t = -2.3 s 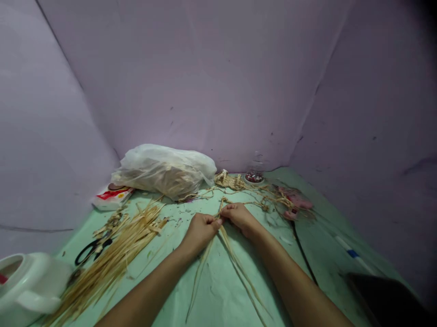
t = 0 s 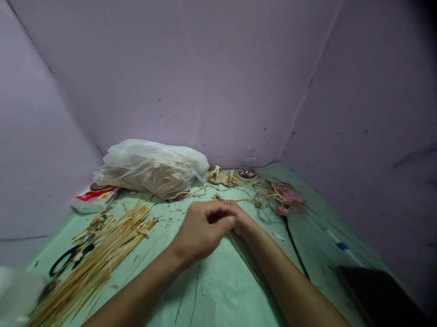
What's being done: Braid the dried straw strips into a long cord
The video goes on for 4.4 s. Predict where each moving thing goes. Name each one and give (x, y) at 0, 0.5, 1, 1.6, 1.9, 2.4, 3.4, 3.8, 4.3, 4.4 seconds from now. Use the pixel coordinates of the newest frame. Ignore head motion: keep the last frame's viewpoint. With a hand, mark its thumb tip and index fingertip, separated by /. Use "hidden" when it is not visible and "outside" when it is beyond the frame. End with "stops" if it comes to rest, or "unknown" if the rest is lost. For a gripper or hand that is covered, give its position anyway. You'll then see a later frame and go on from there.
braided straw cord with loose ends: (232, 238) (216, 210) stops
right hand: (216, 213)/(217, 213) (216, 211)/(216, 212) (218, 210)/(220, 213) (215, 209)/(218, 214) (216, 210)/(216, 215) (221, 212)/(220, 216) (233, 198)/(234, 203) (215, 214)/(215, 216) (213, 211)/(214, 213) (213, 211)/(213, 212)

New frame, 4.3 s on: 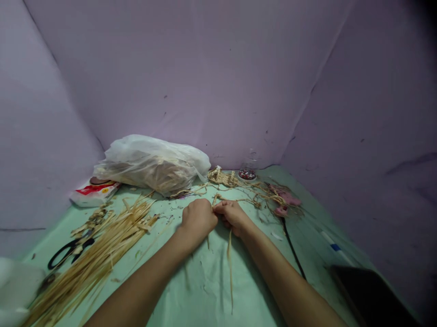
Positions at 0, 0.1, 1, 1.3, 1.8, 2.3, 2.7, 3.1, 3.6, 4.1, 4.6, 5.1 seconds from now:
left hand: (212, 213)/(209, 215) (212, 213)/(208, 215) (216, 213)/(217, 216) (215, 213)/(214, 215) (215, 213)/(209, 213) (215, 216)/(213, 215) (214, 216)/(212, 216) (214, 219)/(211, 219) (203, 212)/(203, 216) (137, 198)/(138, 202) (148, 227)/(150, 223) (126, 167)/(123, 168)
right hand: (215, 210)/(216, 211) (215, 210)/(215, 211) (217, 214)/(217, 215) (221, 212)/(217, 213) (221, 218)/(219, 218) (227, 200)/(225, 204) (215, 215)/(215, 216) (216, 216)/(215, 218) stops

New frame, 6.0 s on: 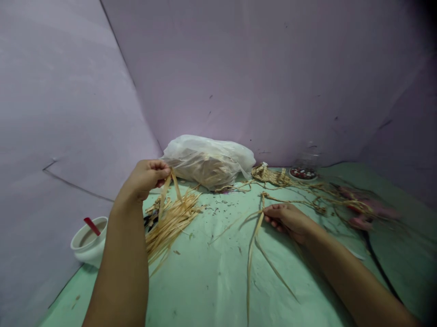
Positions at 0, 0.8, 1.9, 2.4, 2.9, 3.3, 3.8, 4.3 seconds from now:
single dried straw strip: (171, 180) (260, 233) hidden hidden hidden hidden hidden hidden
left hand: (172, 173)/(168, 174) (267, 213)/(268, 213) (256, 213)/(257, 216) (274, 232)/(274, 225) (263, 207)/(263, 208) (259, 235)/(261, 236) (216, 186)/(215, 188) (270, 212)/(270, 217)

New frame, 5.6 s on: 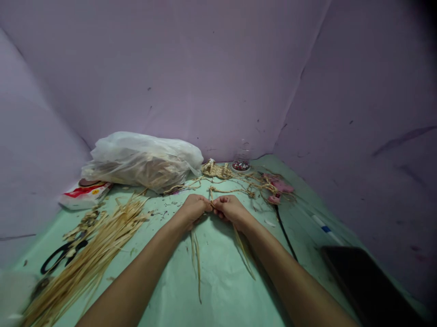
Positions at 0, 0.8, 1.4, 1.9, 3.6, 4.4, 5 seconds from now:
right hand: (214, 207)/(214, 208) (217, 207)/(217, 210) (211, 210)/(212, 213) (219, 204)/(217, 208) (211, 209)/(211, 208) (213, 210)/(211, 214) (209, 216)/(210, 217)

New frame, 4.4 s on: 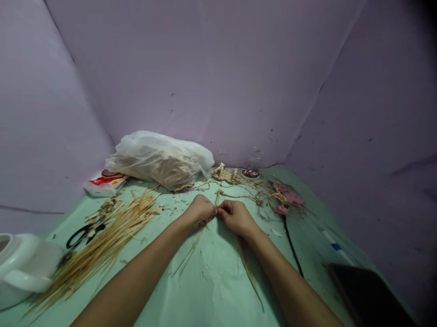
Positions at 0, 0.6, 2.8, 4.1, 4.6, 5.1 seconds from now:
right hand: (220, 211)/(218, 215) (217, 216)/(217, 218) (218, 213)/(217, 212) (223, 226)/(220, 222) unknown

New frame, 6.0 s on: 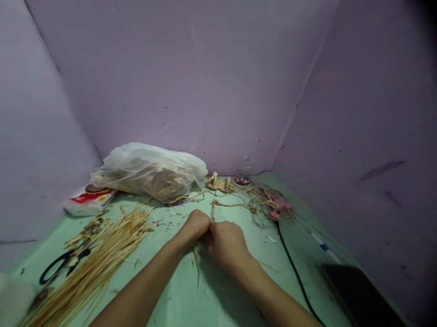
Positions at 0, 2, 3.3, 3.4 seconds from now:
right hand: (212, 235)/(212, 235) (215, 228)/(217, 232) (220, 228)/(218, 234) (221, 227)/(220, 232)

